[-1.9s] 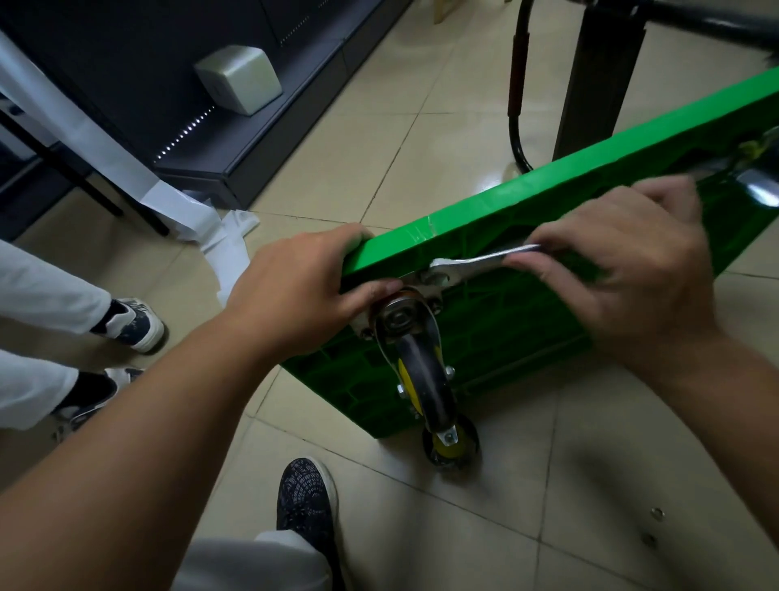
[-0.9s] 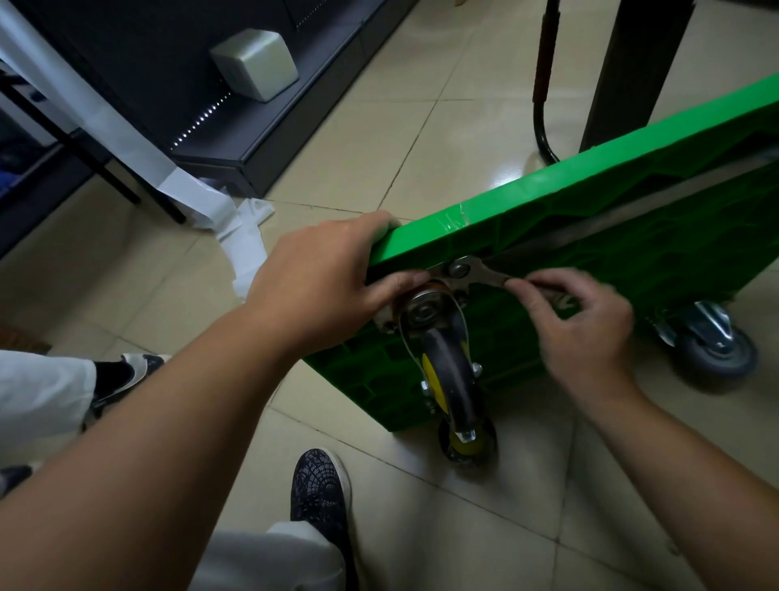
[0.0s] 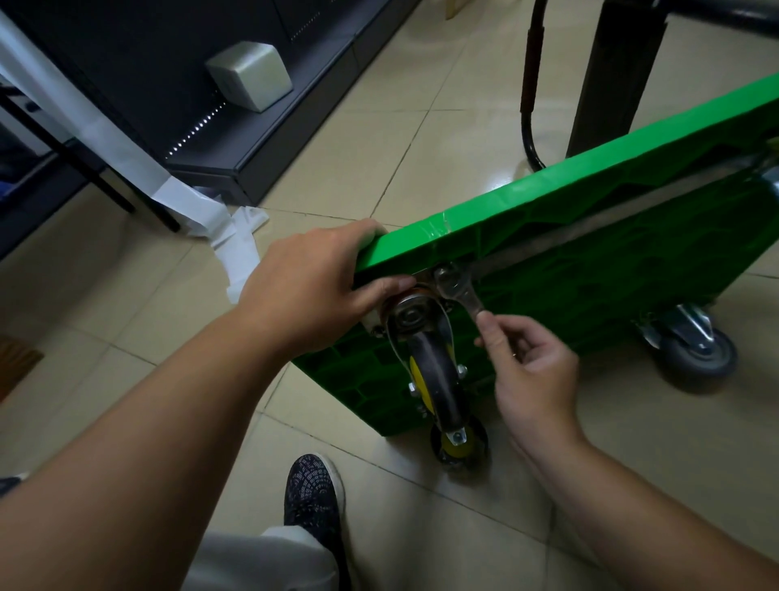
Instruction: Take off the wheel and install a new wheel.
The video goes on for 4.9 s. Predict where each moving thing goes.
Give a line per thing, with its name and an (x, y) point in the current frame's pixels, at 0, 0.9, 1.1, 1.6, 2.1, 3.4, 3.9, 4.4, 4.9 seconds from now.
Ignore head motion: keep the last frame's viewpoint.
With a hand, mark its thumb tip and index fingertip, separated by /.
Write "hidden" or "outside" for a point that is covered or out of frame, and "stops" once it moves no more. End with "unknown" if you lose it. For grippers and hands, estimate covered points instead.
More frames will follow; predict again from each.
silver open-end wrench: (473, 306) (503, 251) (506, 271) (460, 313) (477, 299) (497, 261) (505, 273) (458, 308) (486, 279)
right hand: (486, 320)/(481, 323) (511, 240)/(538, 230) (517, 261)/(540, 254) (470, 324)/(466, 329) (490, 308)/(494, 314) (504, 258)/(526, 246) (515, 290)/(520, 292) (465, 322)/(462, 331) (500, 276)/(514, 272)

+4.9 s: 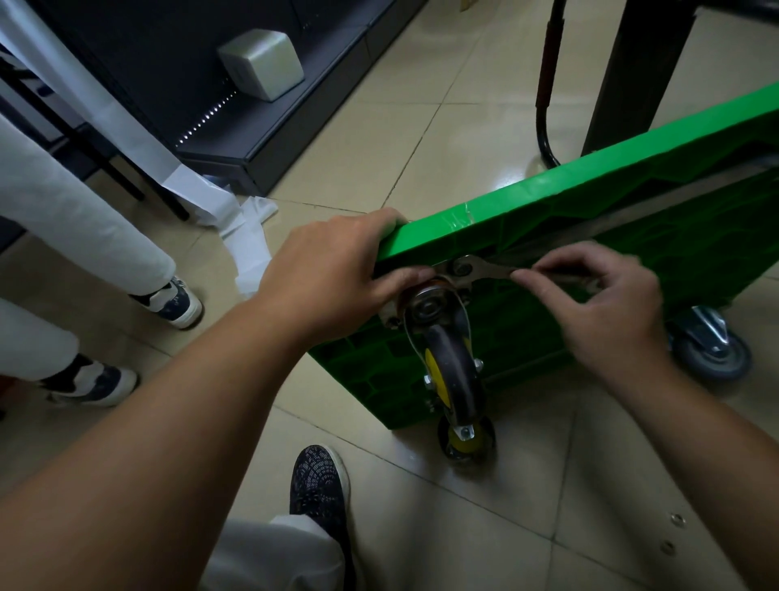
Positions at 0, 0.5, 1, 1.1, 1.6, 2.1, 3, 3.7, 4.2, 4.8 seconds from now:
silver open-end wrench: (505, 273) (531, 253) (476, 309) (476, 303) (493, 286) (525, 235) (477, 300) (516, 252) (530, 242) (477, 299)
right hand: (520, 270)/(535, 266) (539, 251)/(567, 235) (484, 326)/(483, 330) (484, 318)/(481, 325) (503, 291)/(515, 295) (523, 231)/(555, 212) (484, 314)/(484, 319) (524, 248)/(550, 236) (540, 251)/(557, 252) (482, 312)/(478, 320)

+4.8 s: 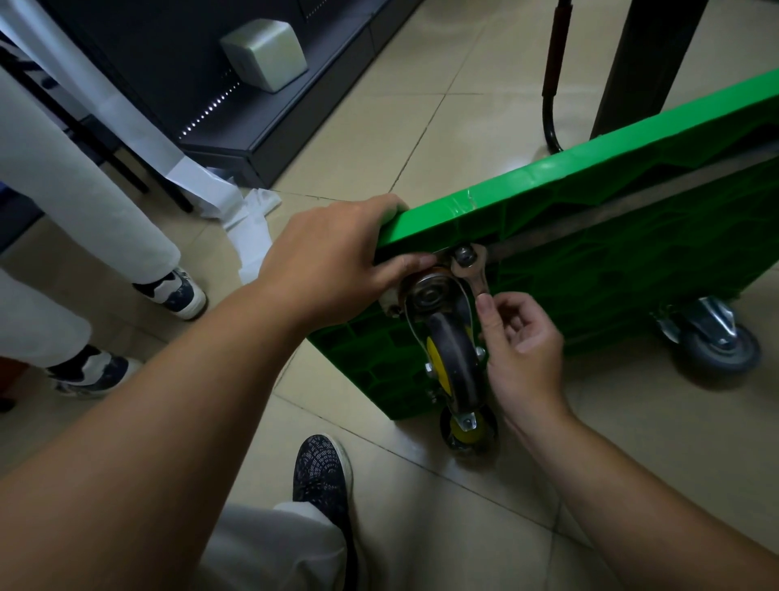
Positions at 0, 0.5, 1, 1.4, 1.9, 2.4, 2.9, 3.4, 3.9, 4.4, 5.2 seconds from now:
silver open-end wrench: (480, 288) (503, 261) (538, 227) (481, 285) (496, 268) (529, 203) (501, 271) (476, 283) (527, 249) (557, 224) (488, 287)
left hand: (435, 252)/(406, 223) (434, 251)/(406, 224) (433, 252)/(405, 222) (434, 252)/(407, 223) (433, 251)/(404, 223) (432, 253)/(403, 229) (435, 251)/(405, 225) (433, 251)/(404, 222) (399, 284)/(388, 210) (424, 272)/(392, 204) (430, 252)/(413, 211)
right hand: (484, 301)/(480, 310) (517, 264)/(523, 270) (554, 229)/(559, 237) (489, 299)/(475, 310) (507, 272)/(507, 287) (543, 201)/(554, 200) (506, 284)/(494, 302) (485, 293)/(473, 320) (531, 246)/(566, 256) (571, 239)/(568, 278) (494, 296)/(486, 324)

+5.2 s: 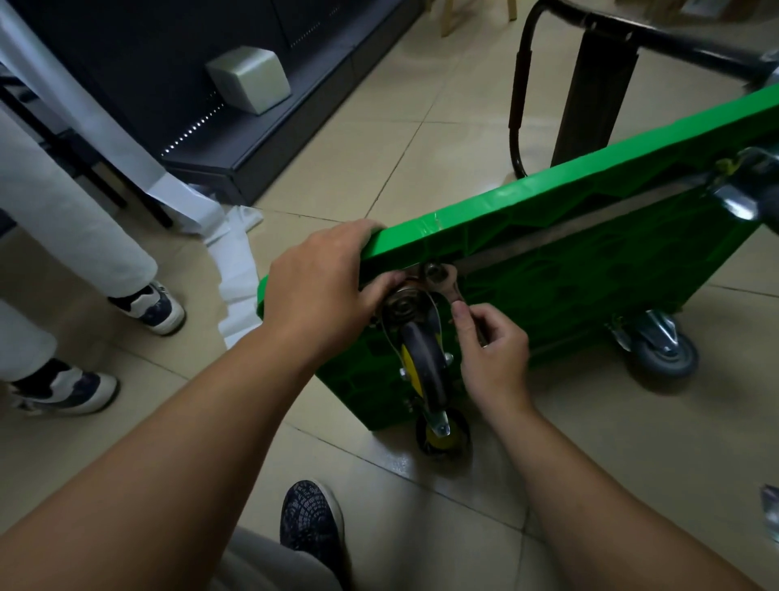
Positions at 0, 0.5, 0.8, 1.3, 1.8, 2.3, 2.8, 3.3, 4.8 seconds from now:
silver open-end wrench: (454, 296) (481, 265) (514, 256) (457, 298) (470, 279) (508, 293) (445, 296) (457, 283) (475, 265)
right hand: (459, 305)/(453, 330) (492, 264)/(501, 270) (520, 264)/(518, 286) (461, 310)/(449, 326) (477, 280)/(481, 293) (506, 307)/(486, 326) (447, 300)/(431, 322) (465, 285)/(467, 306) (475, 264)/(495, 272)

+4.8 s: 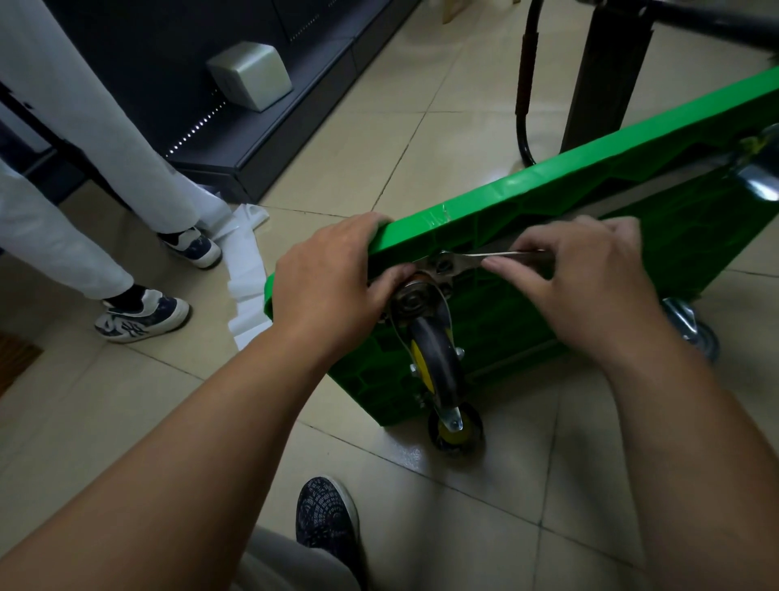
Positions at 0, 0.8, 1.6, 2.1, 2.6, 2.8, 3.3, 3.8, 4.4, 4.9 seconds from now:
silver open-end wrench: (487, 258) (463, 296) (486, 253) (466, 289) (461, 282) (473, 273) (520, 230) (453, 287) (474, 266) (518, 269)
right hand: (488, 257)/(509, 264) (467, 305)/(456, 318) (492, 254)/(510, 244) (470, 302)/(462, 315) (467, 290)/(463, 302) (481, 275)/(492, 289) (524, 243)/(529, 250) (456, 296)/(446, 309) (483, 266)/(498, 269) (522, 283)/(517, 290)

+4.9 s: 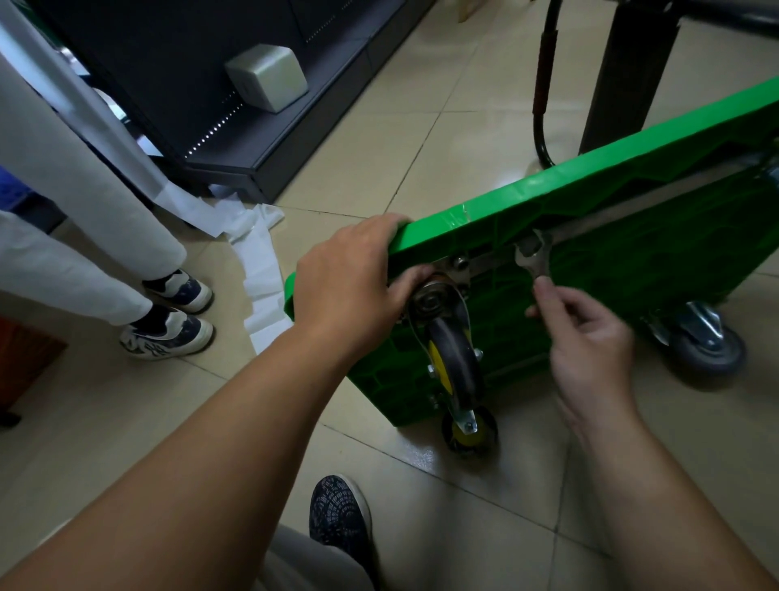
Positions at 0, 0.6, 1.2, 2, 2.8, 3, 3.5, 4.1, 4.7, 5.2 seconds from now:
silver open-end wrench: (540, 272) (479, 283) (525, 256) (551, 462) (549, 484) (548, 486) (548, 499) (548, 499) hidden hidden
small metal hex nut: (460, 263) (462, 264) (460, 263) (460, 263) (460, 263) (460, 263) (460, 263) (465, 261) (467, 271) (475, 271)
right hand: (543, 286)/(537, 293) (485, 289)/(487, 297) (526, 267)/(542, 256) (554, 482)/(551, 472) (554, 524)/(553, 519) (548, 528)/(550, 528) (513, 293)/(498, 326) (472, 251)/(477, 267) (463, 272)/(472, 276) (474, 279)/(481, 268)

